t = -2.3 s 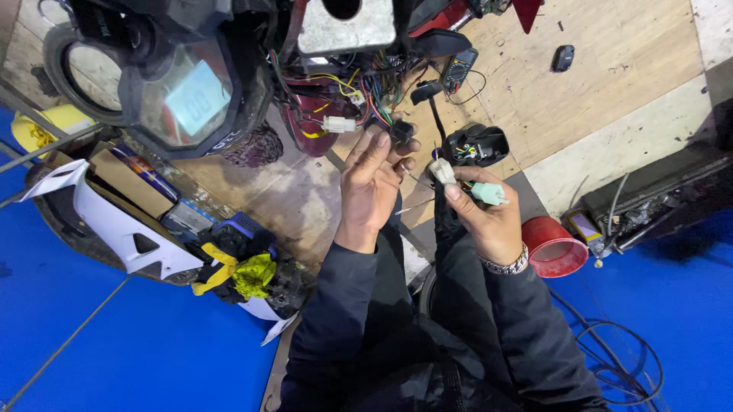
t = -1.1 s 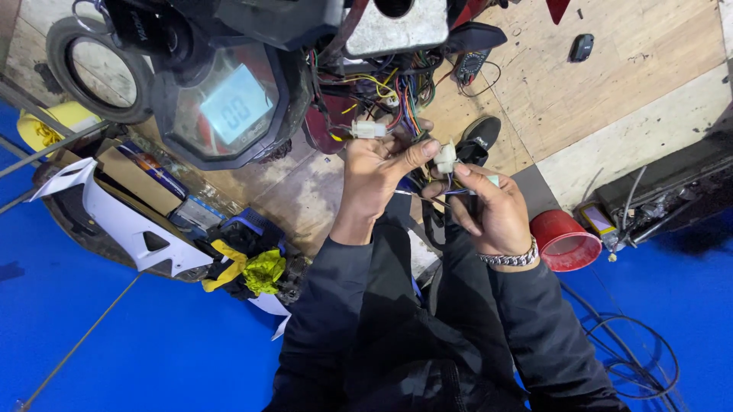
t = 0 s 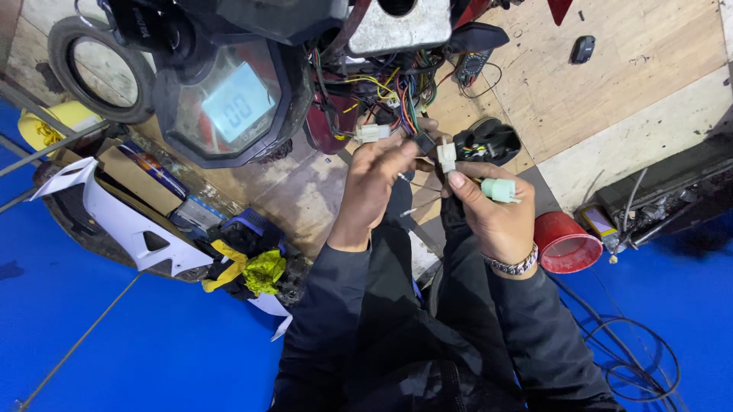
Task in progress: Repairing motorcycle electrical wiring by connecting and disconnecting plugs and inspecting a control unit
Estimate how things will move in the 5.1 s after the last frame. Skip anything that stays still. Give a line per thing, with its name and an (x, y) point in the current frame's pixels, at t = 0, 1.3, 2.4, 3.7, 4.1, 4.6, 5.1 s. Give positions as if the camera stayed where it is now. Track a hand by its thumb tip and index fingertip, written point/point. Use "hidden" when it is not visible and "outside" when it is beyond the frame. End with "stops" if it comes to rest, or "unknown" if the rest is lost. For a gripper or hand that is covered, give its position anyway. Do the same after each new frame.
open black switch housing with cable and white and green plugs: (486, 143) (466, 136) (474, 140) (462, 136) (463, 135) (455, 138) (454, 137)
left hand: (420, 141)/(432, 137) (420, 141)/(414, 141) (416, 133)/(423, 139) (409, 141)/(420, 129) (407, 142)/(417, 139) (412, 132)/(412, 146) (411, 133)/(413, 151)
right hand: (448, 166)/(451, 158) (429, 161)/(431, 158) (425, 189)/(431, 172) (419, 182)/(426, 168) (418, 185)/(423, 172) (412, 176)/(413, 170) (408, 177)/(411, 173)

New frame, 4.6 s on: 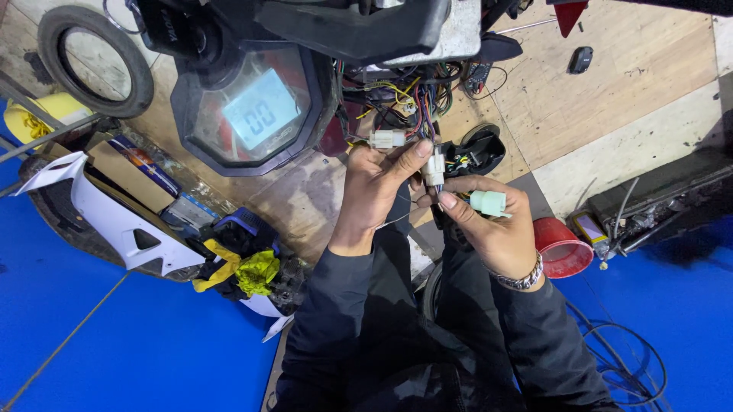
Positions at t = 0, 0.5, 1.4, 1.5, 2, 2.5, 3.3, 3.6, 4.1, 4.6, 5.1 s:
open black switch housing with cable and white and green plugs: (474, 152) (475, 151) (492, 147) (491, 147) (489, 144) (485, 143) (478, 154) (481, 154) (480, 152) (486, 145) (486, 135)
left hand: (431, 144)/(430, 158) (433, 146)/(432, 163) (421, 148)/(429, 152) (425, 143)/(431, 153) (424, 149)/(423, 151) (427, 149)/(423, 134) (426, 148)/(423, 139) stops
right hand: (430, 188)/(431, 182) (427, 190)/(429, 185) (438, 182)/(446, 176) (438, 181)/(445, 174) (436, 178)/(444, 172) (433, 180)/(441, 171) (427, 189)/(432, 180) (427, 190)/(430, 182) (429, 186)/(431, 185) (436, 181)/(441, 174) (438, 169)/(442, 160)

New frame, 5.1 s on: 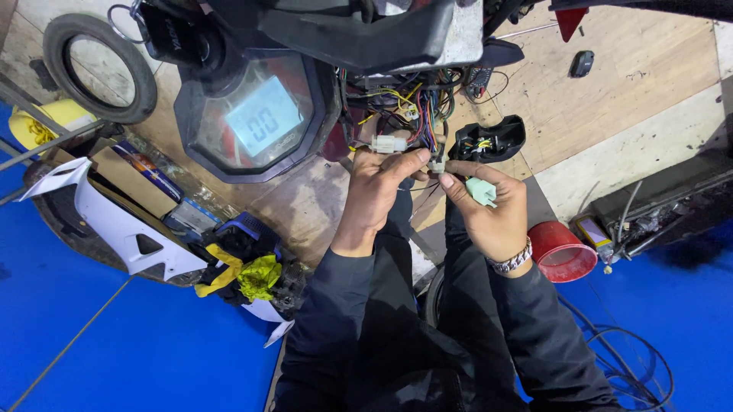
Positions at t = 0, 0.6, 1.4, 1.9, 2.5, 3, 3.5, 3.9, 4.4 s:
open black switch housing with cable and white and green plugs: (488, 141) (477, 148) (482, 148) (483, 141) (485, 136) (469, 141) (463, 178) (471, 144) (482, 129)
left hand: (430, 152)/(427, 149) (434, 140)/(425, 136) (437, 139)/(428, 137) (429, 139)/(425, 134) (435, 145)/(421, 139) (430, 138)/(412, 128) (431, 138)/(426, 148) (429, 136)/(422, 135) (423, 158)/(421, 161)
right hand: (440, 175)/(444, 166) (438, 187)/(440, 176) (440, 187)/(445, 178) (438, 181)/(443, 174) (439, 169)/(449, 158) (432, 170)/(430, 164) (453, 178)/(446, 192) (442, 175)/(438, 174) (436, 174)/(446, 158)

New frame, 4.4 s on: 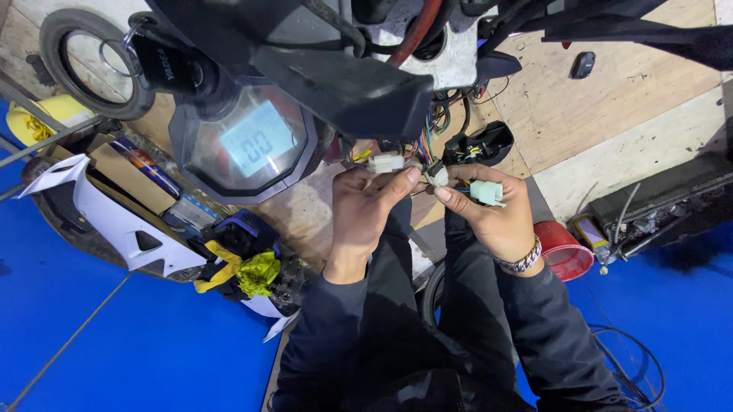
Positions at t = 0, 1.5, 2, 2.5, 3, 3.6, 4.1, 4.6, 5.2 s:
open black switch housing with cable and white and green plugs: (479, 144) (500, 112) (489, 100) (491, 97) (494, 96) (495, 95) (498, 124) (506, 128) (512, 82)
black harness connector with multicolored wires: (433, 167) (430, 162) (425, 163) (427, 156) (423, 156) (423, 155) (440, 148) stops
left hand: (420, 173)/(417, 175) (436, 163)/(422, 152) (422, 159)/(415, 151) (432, 138)/(414, 137) (429, 153)/(415, 157) (421, 152)/(412, 148) (411, 165)/(398, 152) (399, 174)/(396, 174) (403, 132)/(406, 130)
right hand: (433, 188)/(443, 171) (433, 156)/(438, 142) (431, 148)/(433, 141) (434, 148)/(435, 139) (429, 150)/(432, 142) (431, 148)/(430, 136) (452, 154)/(450, 144) (478, 152)/(478, 144) (475, 132)/(491, 92)

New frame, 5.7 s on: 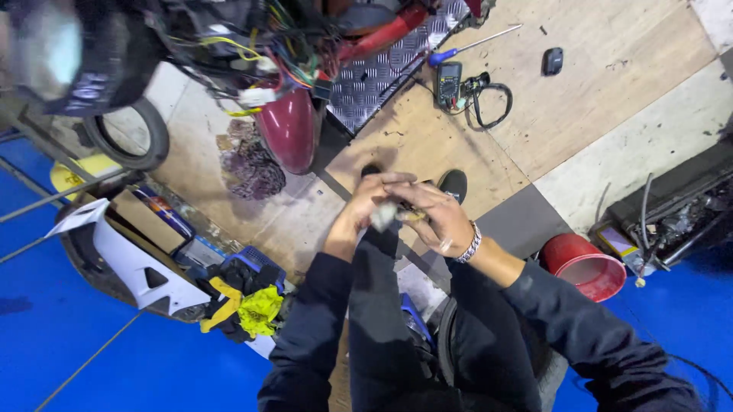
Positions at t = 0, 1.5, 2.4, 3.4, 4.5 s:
black handlebar control unit with cable and white plug: (407, 213) outside outside outside outside
black harness connector with multicolored wires: (322, 88) (324, 101) (323, 102) (317, 111) (313, 103)
left hand: (410, 186)/(414, 180) (320, 88)/(321, 92) (321, 108)/(318, 107) (305, 99)/(302, 114) (310, 93)/(314, 99)
right hand: (394, 218)/(386, 187) (329, 111)/(330, 93) (334, 113)/(338, 95) (311, 101)/(313, 86) (297, 94)/(303, 82)

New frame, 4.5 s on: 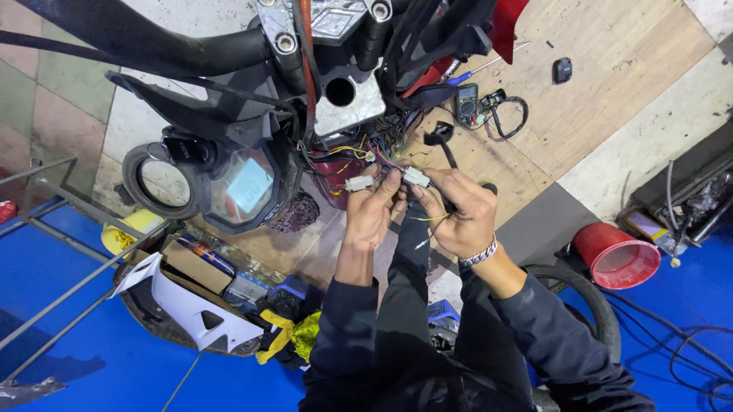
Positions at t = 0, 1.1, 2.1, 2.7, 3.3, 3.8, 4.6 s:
black handlebar control unit with cable and white plug: (440, 135) (543, 324) (576, 395) (589, 409) outside outside outside
left hand: (400, 167)/(398, 168) (434, 266)/(447, 262) outside/(575, 379) outside/(583, 394) outside outside outside
right hand: (414, 184)/(417, 173) (585, 330)/(520, 301) (577, 349)/(564, 360) (595, 370)/(565, 368) (615, 385)/(578, 382) (587, 371)/(560, 369) (594, 379)/(554, 371)

